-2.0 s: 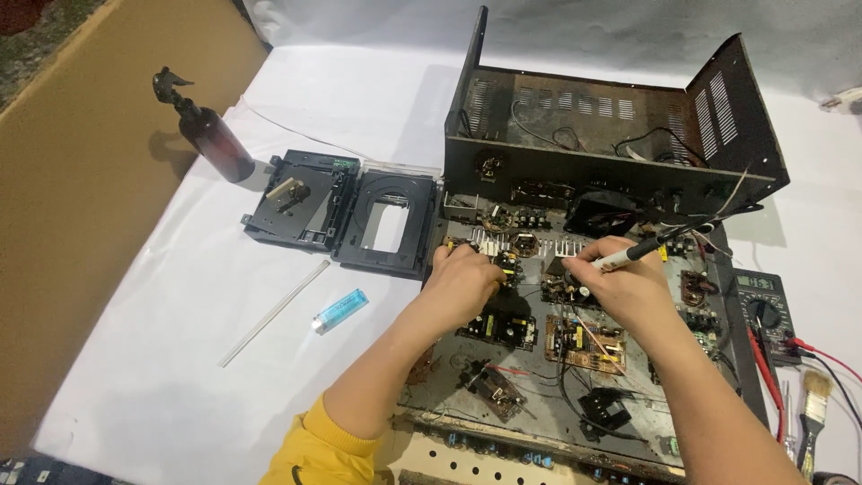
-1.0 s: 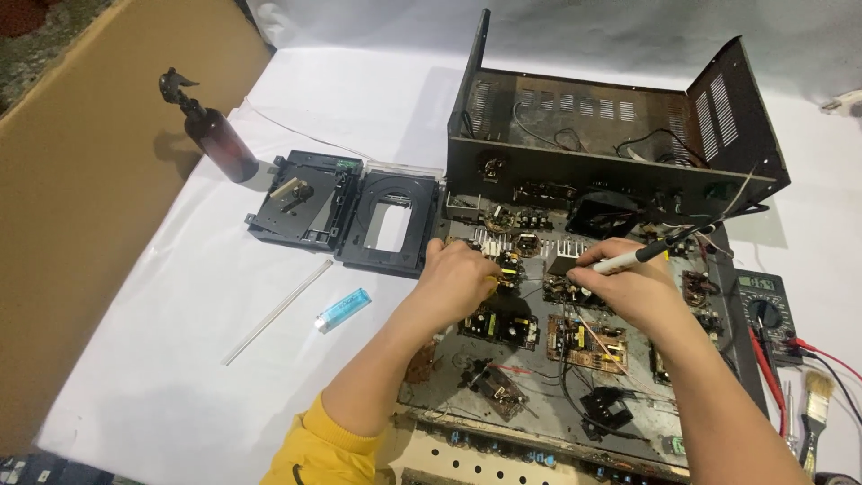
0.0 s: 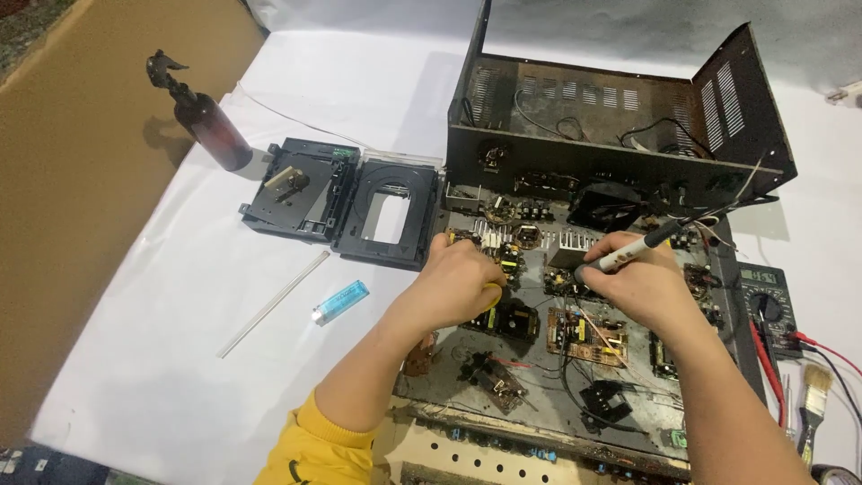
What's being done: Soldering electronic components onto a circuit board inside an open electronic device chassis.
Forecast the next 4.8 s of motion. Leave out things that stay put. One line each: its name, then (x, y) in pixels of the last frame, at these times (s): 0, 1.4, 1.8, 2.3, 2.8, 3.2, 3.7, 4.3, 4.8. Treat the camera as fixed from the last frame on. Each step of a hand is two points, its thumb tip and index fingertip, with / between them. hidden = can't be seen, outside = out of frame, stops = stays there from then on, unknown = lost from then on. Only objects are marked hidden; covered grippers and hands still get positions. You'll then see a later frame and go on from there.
white and grey soldering iron: (617, 257) (612, 259) (612, 257) (651, 253) (616, 259) (624, 259) (643, 256) (669, 246) (633, 247)
yellow solder wire spool: (493, 292) (511, 310) (514, 308) (495, 269) (520, 278) (533, 301) (523, 275) (480, 243) (453, 257)
left hand: (496, 290)/(496, 292) (512, 311)/(507, 305) (514, 312)/(509, 305) (501, 252)/(510, 243) (519, 261)/(531, 248) (537, 285)/(544, 259) (526, 272)/(523, 260) (486, 240)/(482, 218) (454, 248)/(458, 247)
right hand: (588, 276)/(582, 268) (583, 279)/(581, 268) (582, 279)/(580, 269) (621, 241)/(622, 255) (570, 268)/(566, 242) (569, 269)/(580, 268) (596, 258)/(606, 260) (655, 219)/(628, 231) (604, 226)/(593, 235)

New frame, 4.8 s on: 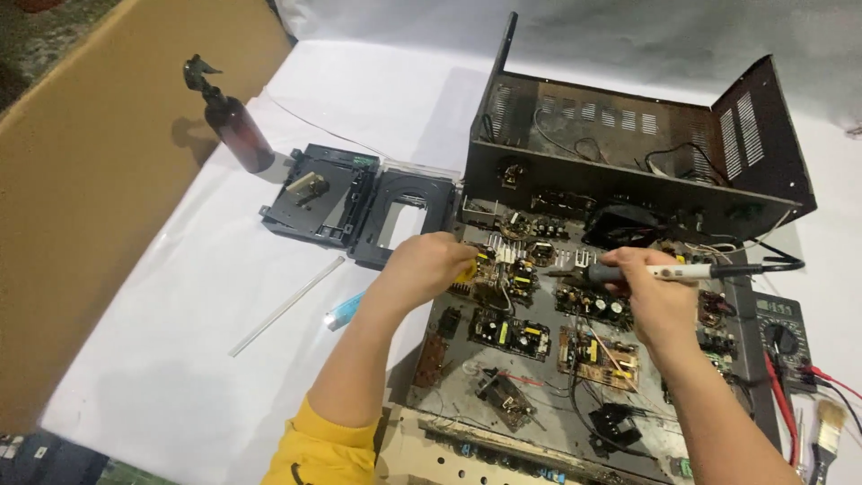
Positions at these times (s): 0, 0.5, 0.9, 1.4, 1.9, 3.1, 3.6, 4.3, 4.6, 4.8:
white and grey soldering iron: (649, 272) (613, 276) (612, 277) (615, 271) (613, 273) (601, 276) (602, 277) stops
yellow solder wire spool: (467, 271) (470, 271) (472, 274) (485, 267) hidden hidden hidden (495, 271) stops
left hand: (469, 262)/(473, 261) (474, 267)/(478, 262) (475, 268)/(480, 263) (491, 260)/(493, 257) (495, 266)/(500, 260) stops
right hand: (620, 250)/(608, 257) (579, 283)/(586, 267) (577, 280)/(585, 265) (590, 268)/(595, 253) (587, 271)/(589, 257) (581, 278)/(579, 266) (583, 278)/(581, 265) (591, 274)/(590, 262) stops

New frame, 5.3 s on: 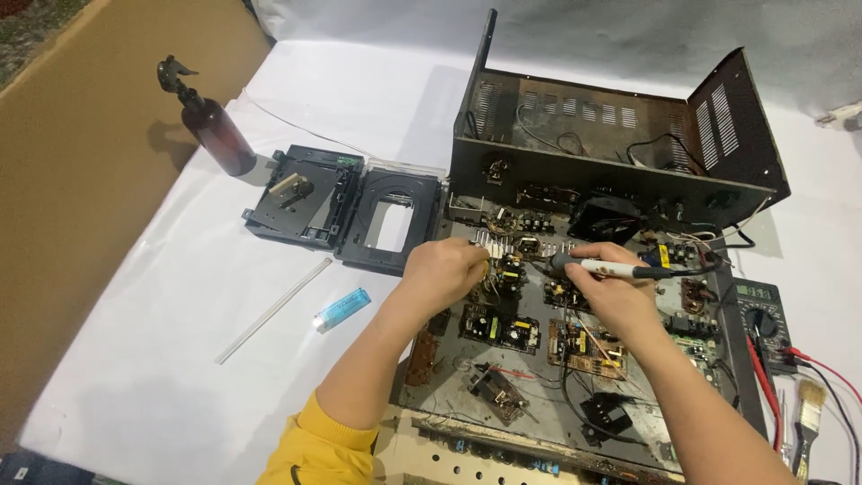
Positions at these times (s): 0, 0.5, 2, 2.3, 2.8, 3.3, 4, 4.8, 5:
white and grey soldering iron: (594, 268) (591, 256) (581, 255) (588, 253) (571, 259) (570, 258) (572, 255) (625, 235) (622, 234)
yellow solder wire spool: (481, 267) (474, 254) (481, 256) (473, 252) hidden hidden hidden (509, 209) (509, 204)
left hand: (480, 263)/(487, 258) (472, 251)/(476, 245) (479, 258)/(482, 249) (473, 254)/(474, 246) (474, 257)/(471, 256) (474, 259)/(471, 260) (475, 259)/(475, 253) (511, 214)/(510, 206) (514, 208)/(513, 198)
right hand: (571, 265)/(570, 252) (570, 252)/(573, 236) (568, 255)/(567, 237) (569, 254)/(571, 233) (556, 258)/(556, 239) (556, 257)/(555, 238) (557, 258)/(557, 238) (614, 231)/(614, 218) (613, 232)/(612, 220)

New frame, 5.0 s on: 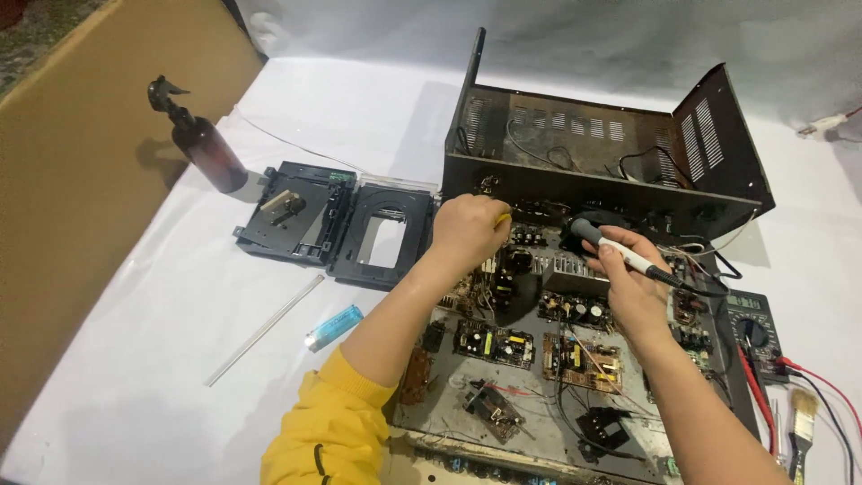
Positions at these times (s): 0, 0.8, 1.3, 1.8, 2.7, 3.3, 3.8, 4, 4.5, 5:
white and grey soldering iron: (613, 248) (606, 248) (604, 246) (604, 247) (604, 247) (603, 246) (592, 260) stops
yellow solder wire spool: (501, 220) (494, 227) (495, 229) (495, 229) (496, 232) (495, 229) (465, 252) (463, 257) (465, 262) (450, 272)
left hand: (506, 223)/(505, 214) (498, 227)/(500, 218) (499, 228)/(502, 220) (498, 232)/(500, 222) (501, 231)/(502, 221) (498, 228)/(500, 219) (466, 243)/(467, 246) (465, 246)/(468, 246) (467, 248)/(467, 248) (455, 260)/(456, 259)
right hand: (604, 246)/(603, 234) (594, 245)/(594, 231) (593, 245)/(593, 231) (593, 244)/(593, 232) (593, 245)/(594, 232) (592, 244)/(593, 230) (581, 258)/(583, 248) (575, 262)/(577, 254) stops

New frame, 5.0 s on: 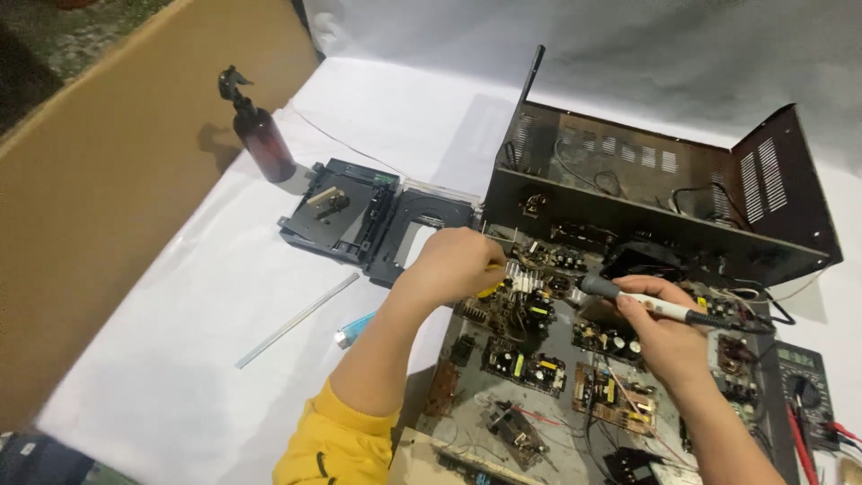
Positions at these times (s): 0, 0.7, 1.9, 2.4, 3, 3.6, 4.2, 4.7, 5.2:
white and grey soldering iron: (636, 300) (632, 313) (598, 315) (596, 315) (588, 319) (628, 299) (601, 311) (594, 308) (594, 308)
yellow solder wire spool: (488, 287) hidden hidden hidden (497, 287) (489, 299) (481, 310) (478, 311) (474, 316)
left hand: (494, 275)/(494, 274) (474, 293)/(458, 304) (450, 286)/(454, 302) (447, 293)/(459, 308) (465, 304)/(475, 324) (456, 279)/(459, 295) (472, 293)/(464, 301) (474, 296)/(471, 295) (475, 297)/(471, 297)
right hand: (616, 296)/(619, 292) (614, 312)/(615, 311) (585, 318)/(582, 305) (581, 319)/(579, 304) (575, 321)/(572, 307) (625, 298)/(625, 290) (583, 311)/(584, 301) stops

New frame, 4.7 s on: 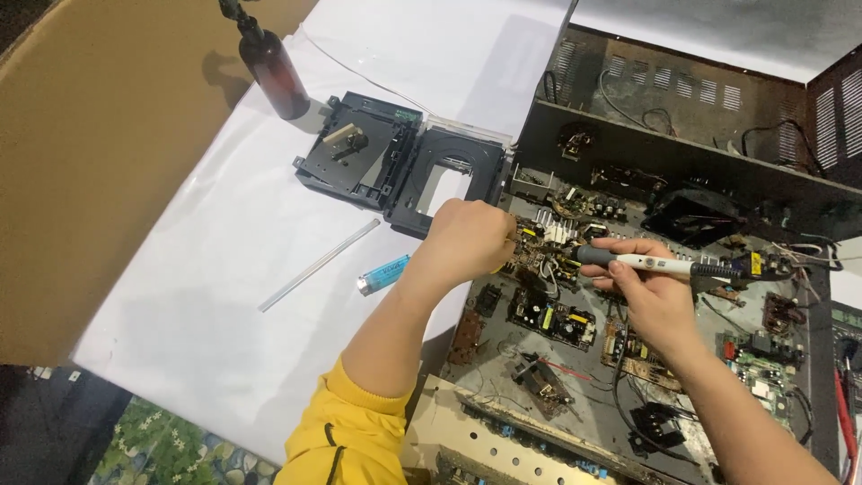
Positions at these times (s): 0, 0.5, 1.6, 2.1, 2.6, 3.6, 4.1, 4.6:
yellow solder wire spool: (505, 261) (501, 266) (499, 273) (500, 276) (498, 278) stops
left hand: (502, 245)/(498, 244) (503, 246)/(498, 246) (505, 251)/(492, 259) (506, 251)/(491, 259) (503, 254)/(491, 263) (502, 255)/(489, 262) (499, 254)/(487, 265) (498, 256)/(482, 267)

